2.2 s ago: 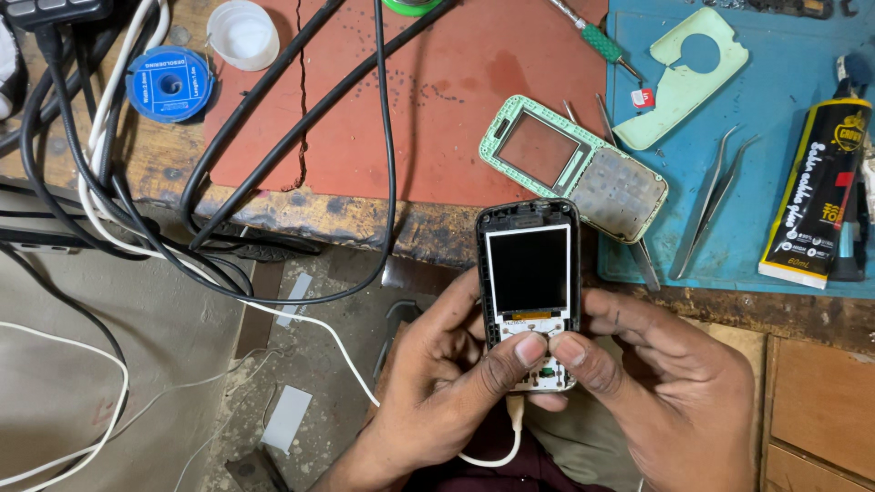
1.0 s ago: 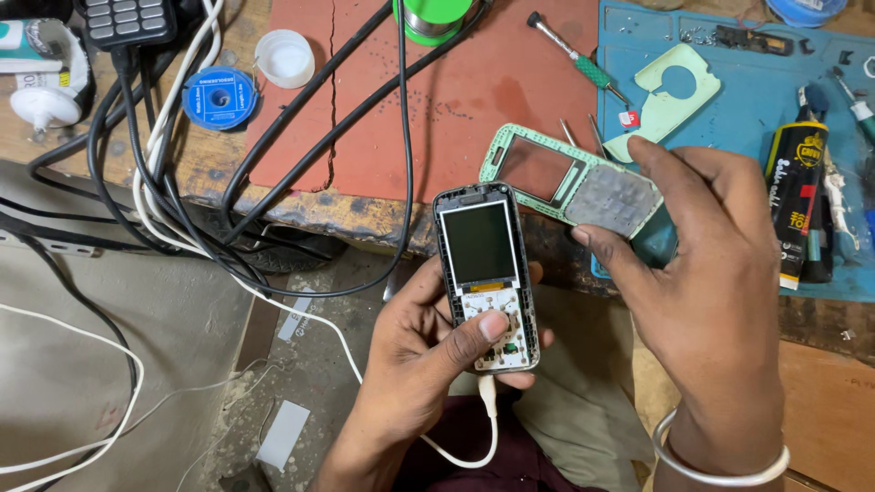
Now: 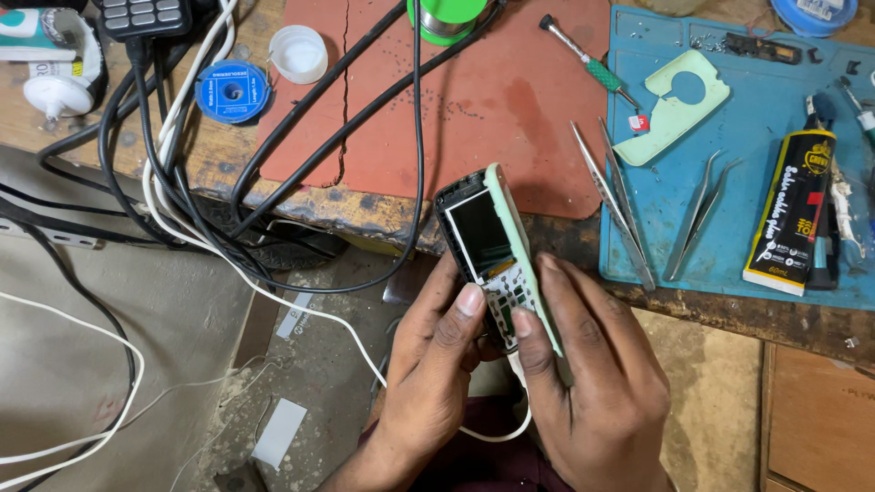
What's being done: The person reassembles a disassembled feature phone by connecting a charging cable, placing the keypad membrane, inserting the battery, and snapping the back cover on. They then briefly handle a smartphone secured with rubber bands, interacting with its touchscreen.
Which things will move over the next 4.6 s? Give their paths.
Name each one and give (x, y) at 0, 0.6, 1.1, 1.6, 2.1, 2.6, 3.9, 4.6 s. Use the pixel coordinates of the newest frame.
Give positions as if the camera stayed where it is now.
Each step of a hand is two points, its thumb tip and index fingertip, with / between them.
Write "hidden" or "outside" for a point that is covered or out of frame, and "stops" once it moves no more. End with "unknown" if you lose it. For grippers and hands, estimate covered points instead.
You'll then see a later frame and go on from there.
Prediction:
black feature phone body: (492, 262) (533, 310) (538, 305) (559, 330) (560, 341) (571, 341) (493, 365) (484, 355)
mint green phone front cover: (526, 267) (606, 169) stops
left hand: (471, 295)/(489, 236) (520, 354)/(504, 254) (517, 361)/(498, 251) (533, 377)/(527, 270) (521, 343)/(534, 287) (549, 367)/(551, 325) (493, 368)/(503, 331) (476, 348)/(487, 322)
right hand: (523, 315)/(551, 264) (646, 229)/(680, 184) (546, 344)/(598, 252) (602, 333)/(635, 254) (606, 337)/(623, 281) (599, 345)/(590, 299) (529, 400)/(544, 353) (523, 396)/(531, 348)

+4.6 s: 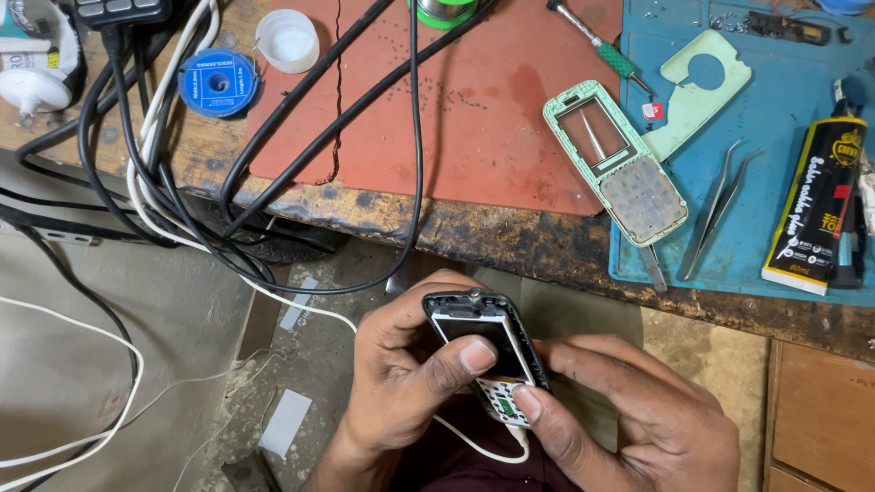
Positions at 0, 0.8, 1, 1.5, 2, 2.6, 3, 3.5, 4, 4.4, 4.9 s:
black feature phone body: (488, 355) (485, 333) (498, 331) (496, 339) (488, 313) (546, 294) (571, 322) (573, 341) (513, 372) (528, 263) (548, 248)
curved metal tweezers: (716, 209) (716, 209) (716, 209) (716, 209) (716, 209) (716, 209) (716, 209) (716, 209) (716, 209) (716, 209) (838, 267)
left hand: (480, 349)/(491, 321) (478, 349)/(487, 300) (514, 376)/(523, 347) (516, 381)/(523, 359) (503, 352)/(509, 318) (520, 350)/(528, 323) (536, 385)/(537, 335) (539, 401)/(540, 309) (489, 323)/(567, 296) (465, 164)/(585, 164) (518, 138)/(623, 192)
right hand: (528, 397)/(536, 347) (533, 396)/(549, 353) (547, 397)/(555, 350) (550, 395)/(556, 358) (547, 396)/(544, 352) (575, 361)/(568, 315) (577, 355)/(668, 268) (579, 372)/(650, 299) (531, 398)/(580, 314) (727, 221)/(766, 193) (807, 268)/(804, 234)

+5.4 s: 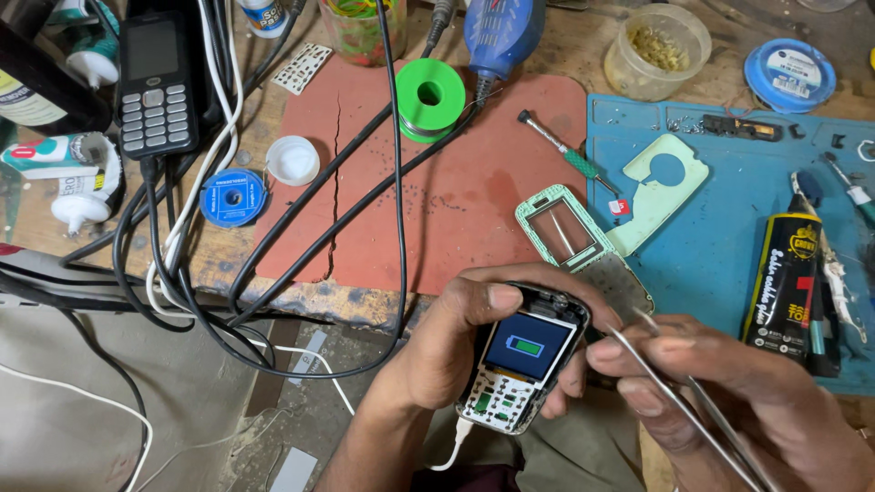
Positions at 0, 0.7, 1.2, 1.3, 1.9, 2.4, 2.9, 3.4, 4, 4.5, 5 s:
black feature phone body: (522, 359) (529, 367) (533, 373) (532, 371) (535, 371) (534, 365) (535, 360) (538, 357) (527, 371) stops
curved metal tweezers: (697, 410) (701, 429) (719, 420) (725, 427) (741, 380) (720, 434) (658, 449) (670, 445) (712, 418) (711, 418) (718, 393)
left hand: (509, 285)/(594, 318) (526, 294)/(626, 282) (541, 317)/(625, 294) (540, 312)/(625, 290) (538, 318)/(626, 291) (533, 307)/(627, 280) (531, 305)/(627, 302) (537, 306)/(632, 300) (564, 315)/(645, 306) (564, 304)/(630, 310) (568, 295)/(629, 298)
right hand: (664, 378)/(651, 328) (623, 388)/(652, 367) (621, 377)/(643, 352) (622, 377)/(642, 351) (641, 379)/(650, 366) (592, 370)/(606, 326) (594, 402)/(624, 383) (598, 399)/(628, 376) (615, 374)/(632, 355) (613, 377)/(623, 358) (617, 363)/(633, 347)

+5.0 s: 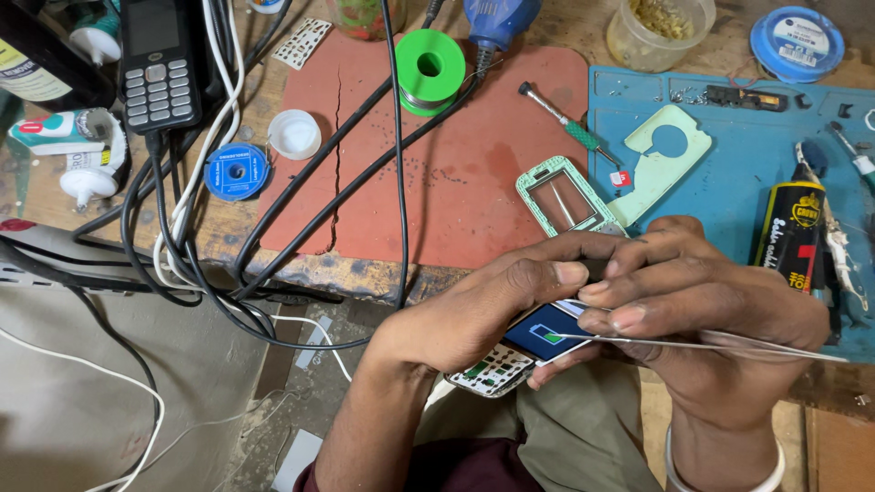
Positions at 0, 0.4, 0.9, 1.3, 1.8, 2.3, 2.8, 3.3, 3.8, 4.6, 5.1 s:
black feature phone body: (522, 342) (525, 339) (529, 326) (534, 321) (533, 321) (533, 316) (536, 316) (529, 320) (543, 344) (560, 350) (550, 346)
curved metal tweezers: (711, 344) (712, 343) (710, 398) (712, 445) (696, 445) (656, 333) (689, 402) (798, 386) (693, 375) (698, 389) (680, 386)
left hand: (569, 266)/(630, 270) (572, 262)/(618, 271) (553, 246)/(623, 260) (551, 239)/(619, 252) (548, 238)/(617, 247) (554, 241)/(620, 247) (558, 238)/(625, 247) (523, 233)/(609, 242) (555, 341)/(554, 267) (527, 357)/(526, 311) (527, 351)/(525, 302)
right hand: (617, 332)/(632, 315) (621, 340)/(636, 321) (609, 391)/(629, 364) (615, 431)/(618, 410) (603, 432)/(602, 398) (568, 336)/(573, 300) (583, 430)/(594, 384) (725, 357)/(745, 305) (578, 338)/(643, 318) (591, 351)/(642, 343) (582, 347)/(631, 344)

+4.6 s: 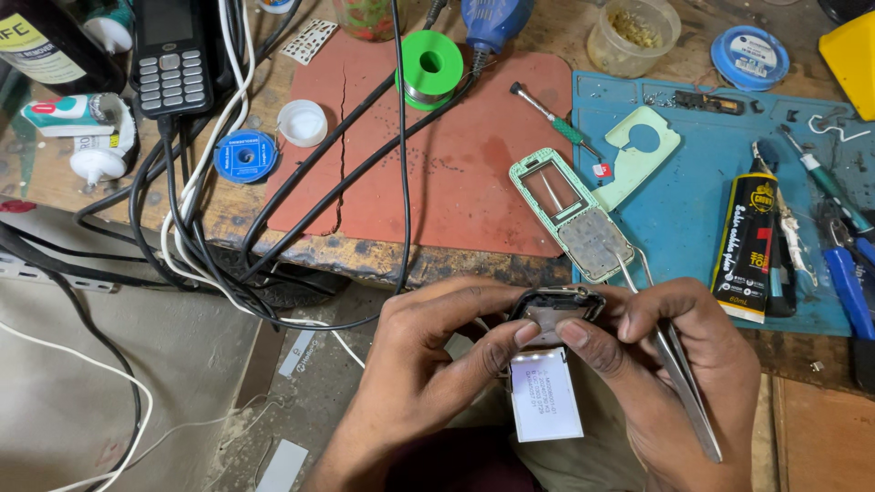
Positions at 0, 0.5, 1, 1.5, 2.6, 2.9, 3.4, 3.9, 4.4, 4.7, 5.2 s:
black feature phone body: (550, 331) (540, 328) (494, 322) (510, 338) (525, 339) (511, 342) (540, 332) (537, 333) (532, 345) (542, 348) (577, 395)
curved metal tweezers: (675, 362) (659, 361) (657, 360) (618, 368) (623, 376) (602, 385) (637, 370) (633, 375) (635, 385) (687, 373) (748, 298)
left hand: (520, 335)/(518, 294) (519, 331)/(516, 287) (466, 294)/(484, 272) (450, 285)/(494, 299) (470, 327)/(464, 301) (471, 326)/(469, 310) (452, 347)/(462, 350) (475, 341)/(482, 329) (476, 324)/(523, 304) (495, 330)/(544, 291) (558, 401)/(587, 341)
right hand: (578, 333)/(624, 323) (570, 330)/(614, 325) (574, 354)/(609, 326) (521, 365)/(583, 338) (523, 369)/(598, 350) (506, 366)/(579, 356) (541, 362)/(618, 340) (537, 363)/(615, 345) (537, 374)/(615, 354) (579, 349)/(660, 322) (685, 246)/(735, 249)

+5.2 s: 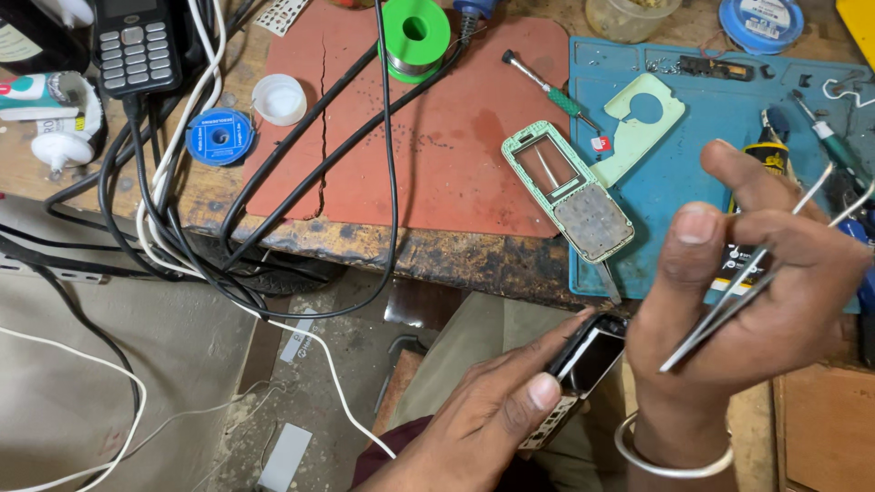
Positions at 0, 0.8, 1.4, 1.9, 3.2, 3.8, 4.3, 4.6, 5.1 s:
black feature phone body: (574, 379) (536, 320) (512, 312) (562, 372) (464, 272) (474, 291) (516, 351) (491, 379) (446, 385)
mint green phone front cover: (567, 190) (567, 190) (567, 190) (567, 190) (520, 258) (474, 289) (519, 351) (496, 390) (444, 395)
curved metal tweezers: (759, 277) (745, 333) (712, 202) stops
left hand: (555, 386)/(586, 323) (506, 361)/(527, 338) (492, 350)/(509, 319) (551, 410)/(550, 353) (471, 326)/(458, 263) (460, 325)/(468, 278) (459, 346)/(478, 311) (421, 322)/(459, 350) (322, 311)/(398, 343)
right hand: (689, 222)/(742, 224) (710, 319)/(717, 285) (683, 205)/(710, 198) (580, 239)/(609, 180) (522, 295)/(554, 267) (487, 367)/(536, 261) (525, 357)/(542, 304) (496, 407)/(517, 349) (470, 430)/(486, 363)

